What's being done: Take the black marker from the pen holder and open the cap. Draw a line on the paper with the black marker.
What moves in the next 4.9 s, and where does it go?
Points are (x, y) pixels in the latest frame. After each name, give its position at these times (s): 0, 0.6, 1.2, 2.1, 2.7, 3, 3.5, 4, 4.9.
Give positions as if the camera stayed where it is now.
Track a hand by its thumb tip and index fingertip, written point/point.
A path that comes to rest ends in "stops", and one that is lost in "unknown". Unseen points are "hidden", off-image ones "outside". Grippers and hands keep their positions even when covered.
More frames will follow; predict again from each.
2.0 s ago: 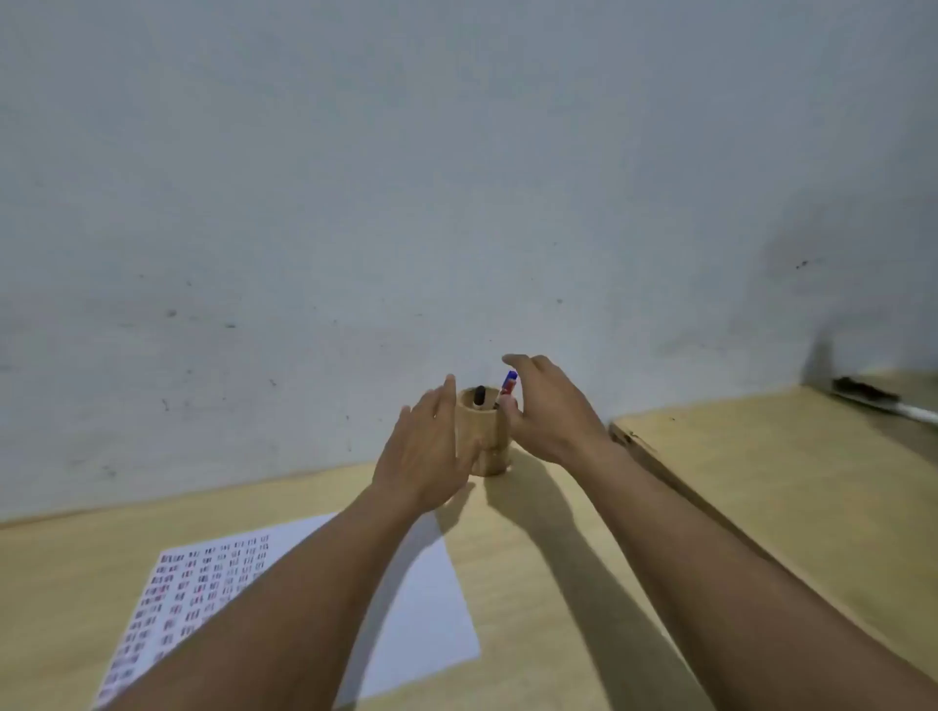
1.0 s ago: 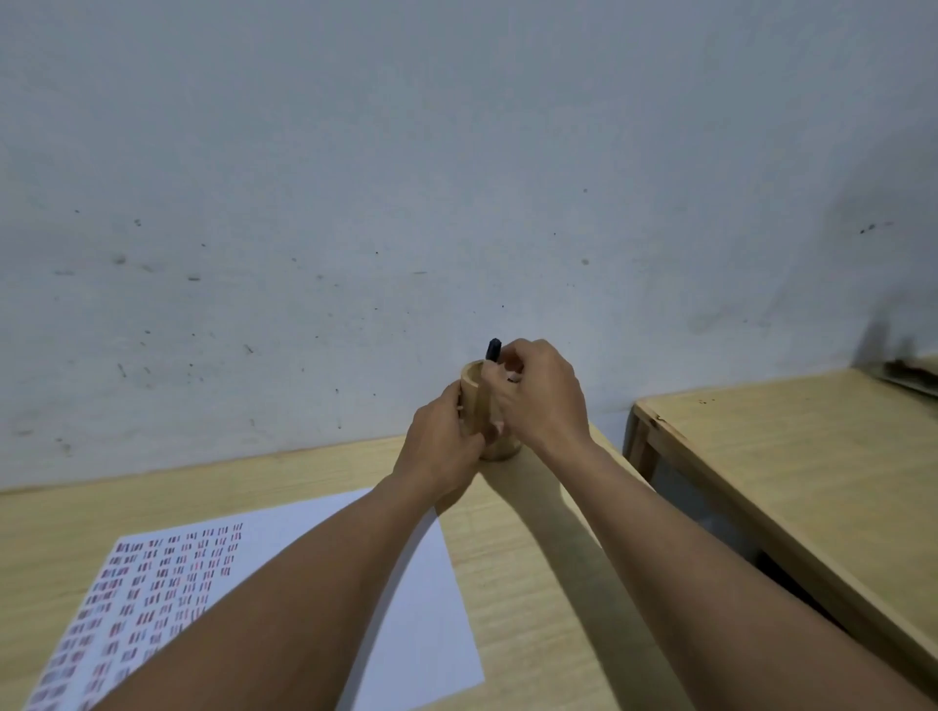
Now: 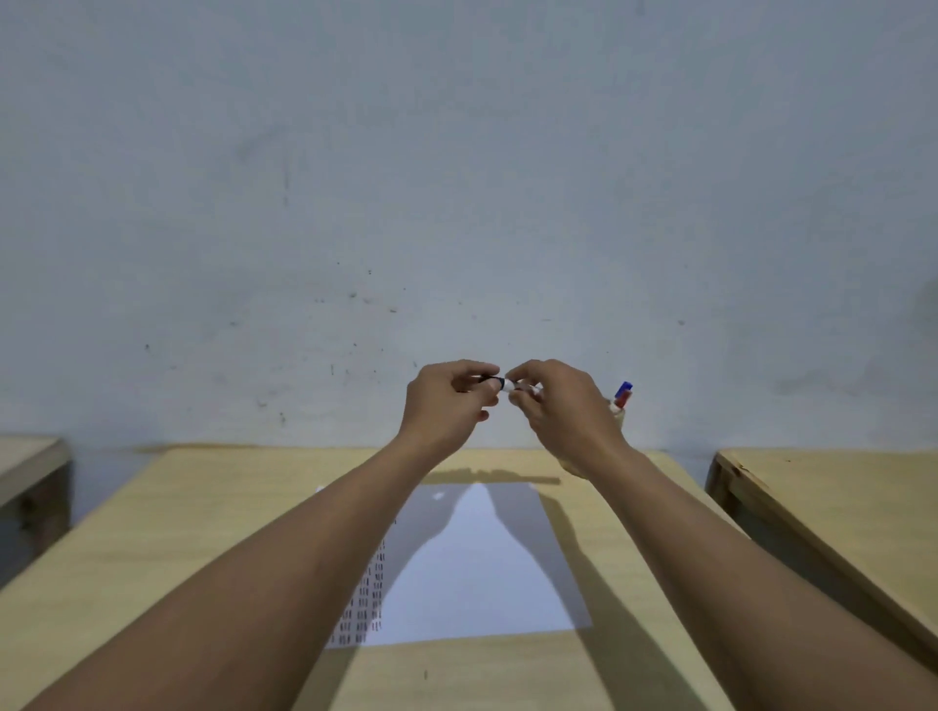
black marker: (528, 388) (473, 385) (427, 404) (423, 425) (432, 475) (429, 479) stops
black marker cap: (494, 383) (417, 383) (373, 407) (291, 487) stops
left hand: (492, 383)/(497, 373) (412, 383)/(421, 381) (367, 402)/(373, 407) (288, 488)/(297, 470) (276, 524)/(282, 498) stops
right hand: (518, 384)/(508, 374) (439, 368)/(431, 387) (394, 392)/(384, 406) (395, 420)/(385, 439) (409, 492)/(416, 511) (404, 496)/(417, 522) (401, 497)/(414, 523) (408, 494)/(415, 516) (402, 502)/(411, 522)

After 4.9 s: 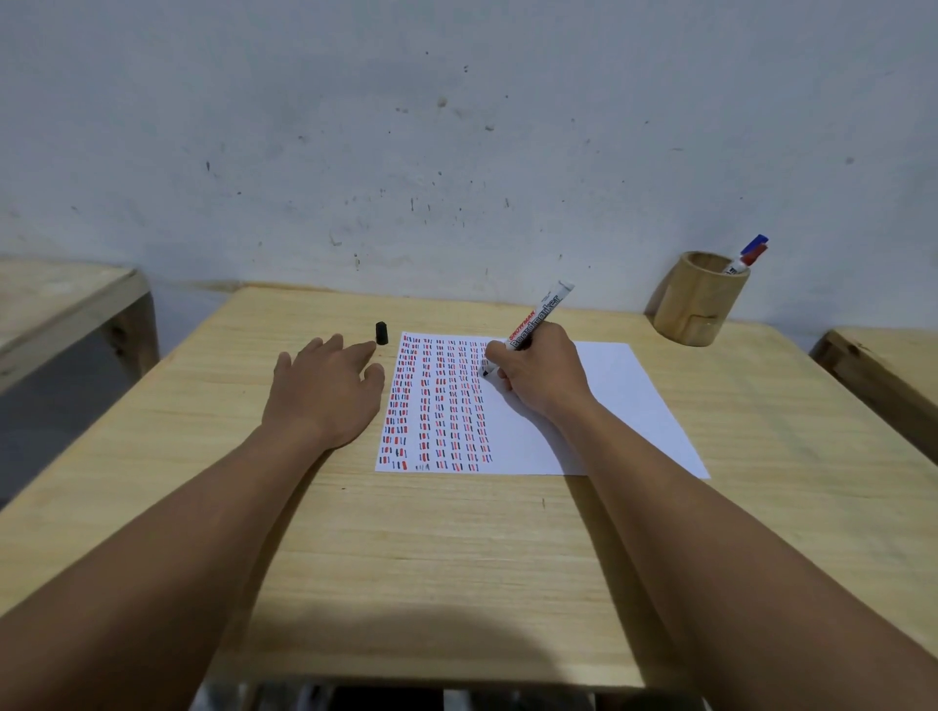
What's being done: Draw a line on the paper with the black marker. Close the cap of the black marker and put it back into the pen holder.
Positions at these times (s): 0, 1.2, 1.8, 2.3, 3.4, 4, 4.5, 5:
black marker: (529, 327) (547, 301) (562, 263) (581, 245) (634, 214) (778, 204) (724, 243) (731, 264)
black marker cap: (381, 333) (383, 330) (479, 264) (495, 247) (592, 191) (807, 145) (740, 215) (740, 253)
left hand: (372, 363)/(366, 344) (375, 337)/(388, 330) (473, 252)/(478, 256) (491, 235)/(492, 237) (587, 162)/(591, 180) (707, 263)/(680, 243) (699, 319)/(694, 282) (720, 309)/(690, 274)
right hand: (498, 349)/(509, 368) (522, 305)/(512, 321) (537, 258)/(529, 270) (552, 236)/(547, 251) (614, 229)/(613, 227) (779, 189)/(777, 186) (725, 238)/(729, 261) (783, 250)/(778, 230)

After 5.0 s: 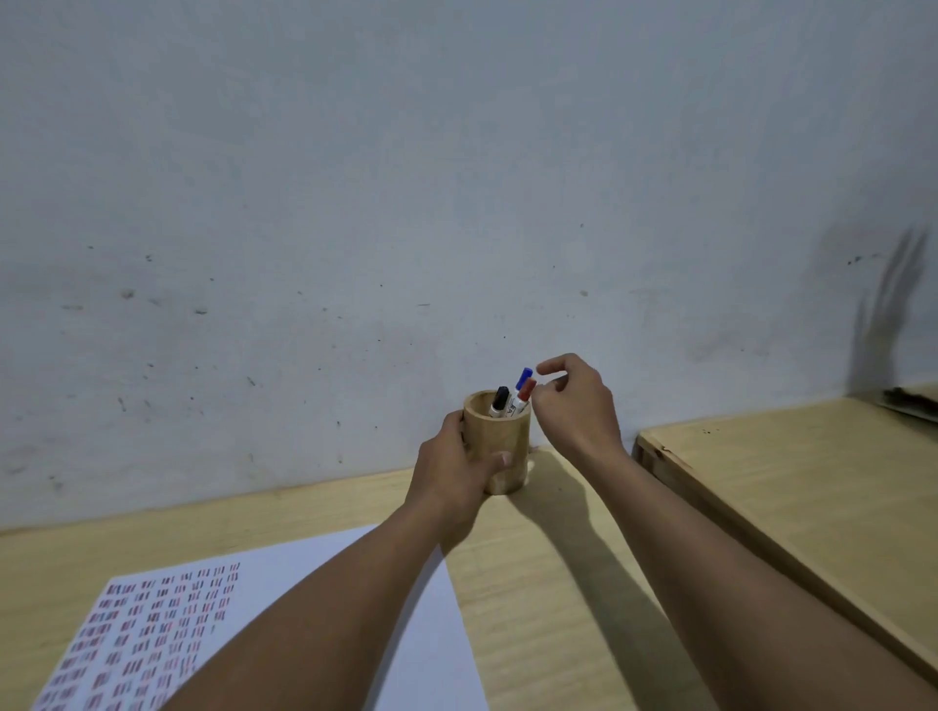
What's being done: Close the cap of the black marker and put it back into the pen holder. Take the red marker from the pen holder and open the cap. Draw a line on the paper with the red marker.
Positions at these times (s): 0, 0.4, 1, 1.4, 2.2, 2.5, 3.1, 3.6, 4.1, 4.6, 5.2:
red marker: (517, 406) (519, 403) (518, 393) (523, 353) (340, 391) (301, 372) (296, 412) (251, 481) (279, 511) (278, 544) (278, 547)
red marker cap: (526, 390) (528, 388) (519, 373) (524, 294) (309, 390) (249, 374) (185, 425) (112, 523) (50, 606) stops
left hand: (510, 455)/(479, 417) (510, 455)/(479, 417) (511, 459)/(481, 421) (491, 443)/(446, 390) (299, 389)/(307, 379) (237, 378)/(252, 373) (162, 422)/(186, 429) (42, 574)/(63, 550) (10, 611)/(29, 563) (18, 662)/(40, 596) (20, 667)/(38, 600)
right hand: (543, 389)/(536, 368) (519, 401)/(536, 379) (515, 389)/(521, 393) (527, 307)/(531, 305) (349, 387)/(336, 387) (303, 373)/(327, 429) (247, 410)/(226, 426) (206, 497)/(190, 507) (227, 547)/(231, 563) (235, 582)/(253, 606) (233, 586)/(253, 615)

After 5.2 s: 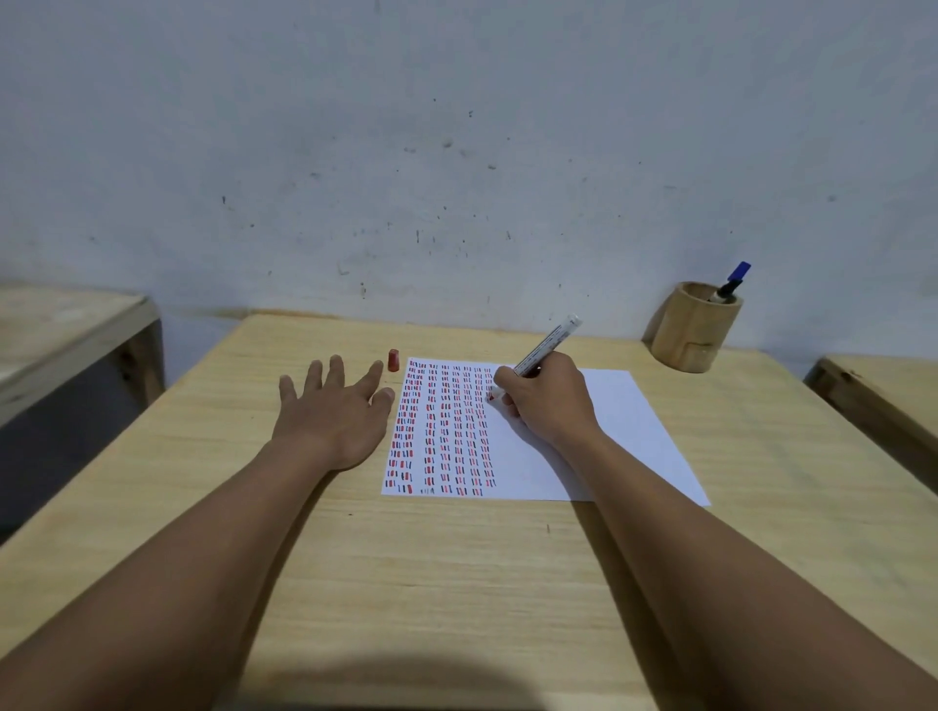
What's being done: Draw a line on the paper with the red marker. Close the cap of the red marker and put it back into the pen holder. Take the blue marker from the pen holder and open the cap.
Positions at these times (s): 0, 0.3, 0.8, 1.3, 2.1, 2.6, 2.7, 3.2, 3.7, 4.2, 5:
red marker: (536, 358) (540, 355) (556, 332) (567, 320) (616, 283) (615, 283) (620, 278) (703, 276) (742, 248) (690, 287) (690, 287)
red marker cap: (393, 359) (393, 359) (421, 339) (454, 317) (551, 285) (580, 272) (588, 264) (699, 223) (782, 206) (694, 270) (694, 270)
blue marker cap: (739, 271) (739, 271) (739, 271) (739, 271) (739, 271) (739, 271) (739, 271) (739, 271) (739, 271) (739, 271) (758, 257)
left hand: (386, 387)/(377, 356) (386, 387)/(376, 358) (397, 353)/(404, 339) (448, 304)/(455, 310) (547, 271)/(555, 283) (578, 256)/(589, 269) (591, 244)/(599, 261) (672, 233)/(671, 258) (716, 329)/(680, 284) (715, 335)/(690, 299) (720, 337)/(685, 300)
right hand: (505, 376)/(515, 398) (509, 372)/(515, 393) (524, 328)/(521, 344) (538, 312)/(533, 322) (585, 271)/(582, 284) (619, 275)/(615, 269) (627, 289)/(615, 278) (711, 265)/(707, 283) (764, 222)/(765, 218) (743, 245)/(740, 230) (738, 280)/(741, 276)

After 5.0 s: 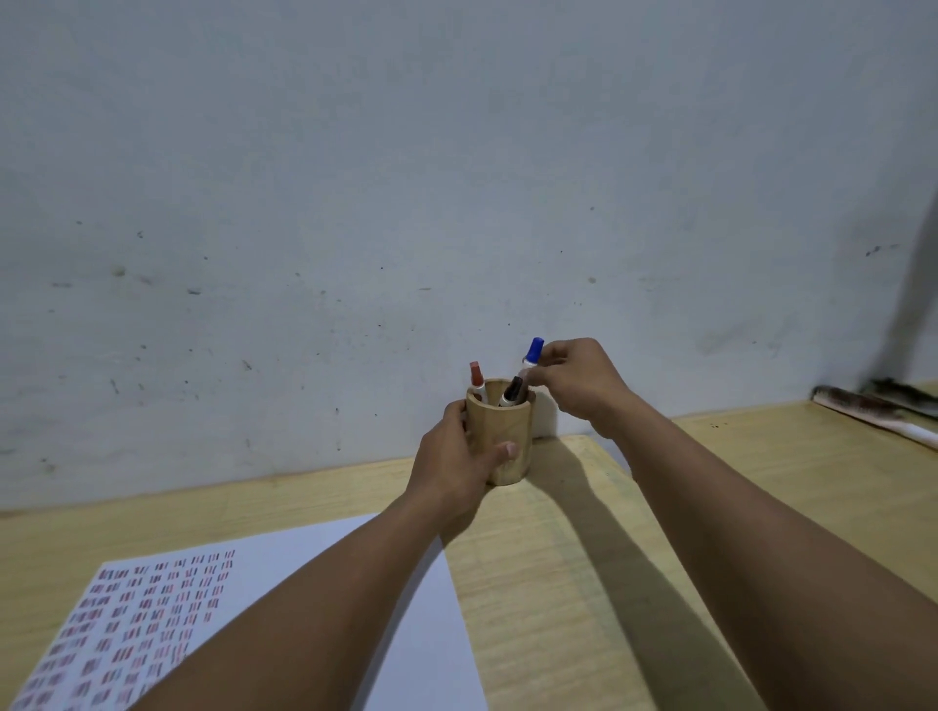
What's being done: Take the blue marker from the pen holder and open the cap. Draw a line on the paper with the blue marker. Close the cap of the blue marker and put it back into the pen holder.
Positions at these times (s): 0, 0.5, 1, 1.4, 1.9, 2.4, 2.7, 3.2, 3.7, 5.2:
blue marker: (525, 372) (508, 321) (386, 387) (306, 386) (306, 429) (247, 465) (249, 471) (267, 529) (263, 537) (273, 469)
blue marker cap: (535, 349) (525, 259) (352, 369) (242, 383) (165, 442) (108, 509) (80, 542) (39, 589) (39, 589) (101, 507)
left hand: (516, 444)/(481, 402) (469, 397)/(429, 345) (327, 366)/(337, 326) (249, 381)/(270, 367) (165, 420)/(184, 435) (32, 557)/(67, 541) (29, 586)/(75, 562) outside/(19, 573) (1, 662)/(38, 591) (94, 485)/(100, 487)
right hand: (524, 375)/(528, 369) (511, 281)/(517, 272) (384, 393)/(377, 393) (320, 375)/(349, 415) (231, 413)/(219, 438) (171, 473)/(163, 498) (178, 490)/(181, 509) (211, 568)/(228, 587) (218, 574)/(236, 603) (225, 468)/(214, 486)

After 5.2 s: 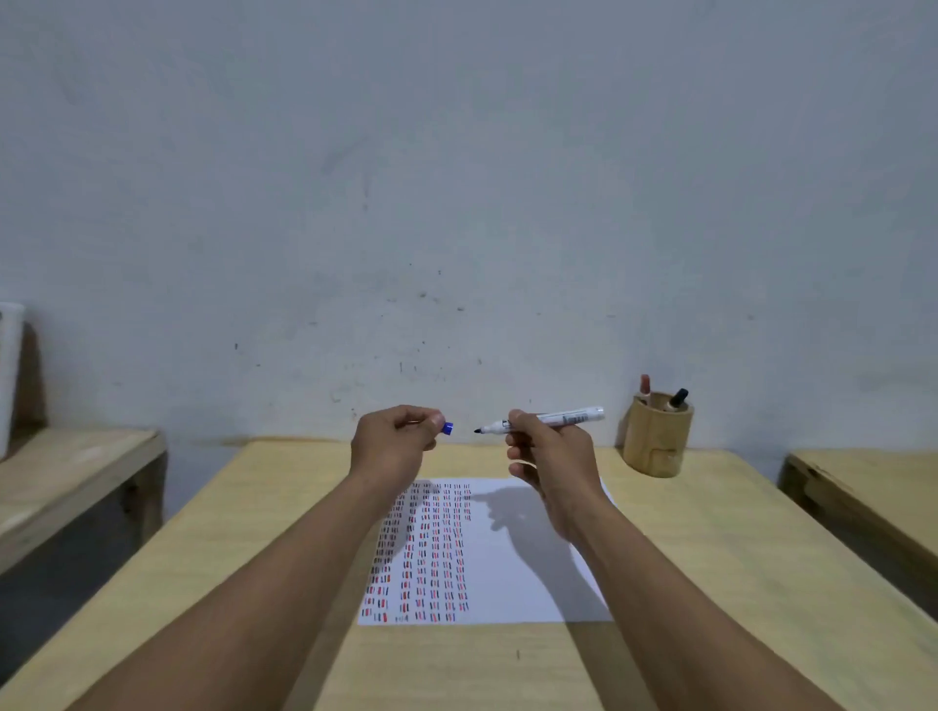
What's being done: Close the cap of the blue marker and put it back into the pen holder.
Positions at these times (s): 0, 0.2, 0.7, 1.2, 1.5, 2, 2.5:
blue marker: (539, 421) (554, 404) (594, 386) (601, 380) (613, 381) (709, 348) (671, 396)
blue marker cap: (446, 428) (479, 414) (527, 393) (555, 370) (598, 365) (729, 307) (673, 373)
left hand: (440, 415)/(443, 417) (472, 403)/(475, 405) (519, 384)/(520, 391) (548, 360)/(553, 365) (596, 342)/(598, 347) (669, 438)/(620, 393) (673, 446)/(659, 415)
right hand: (511, 416)/(504, 426) (522, 398)/(513, 410) (542, 377)/(569, 379) (578, 363)/(595, 354) (606, 380)/(608, 388) (720, 327)/(721, 317) (675, 384)/(677, 397)

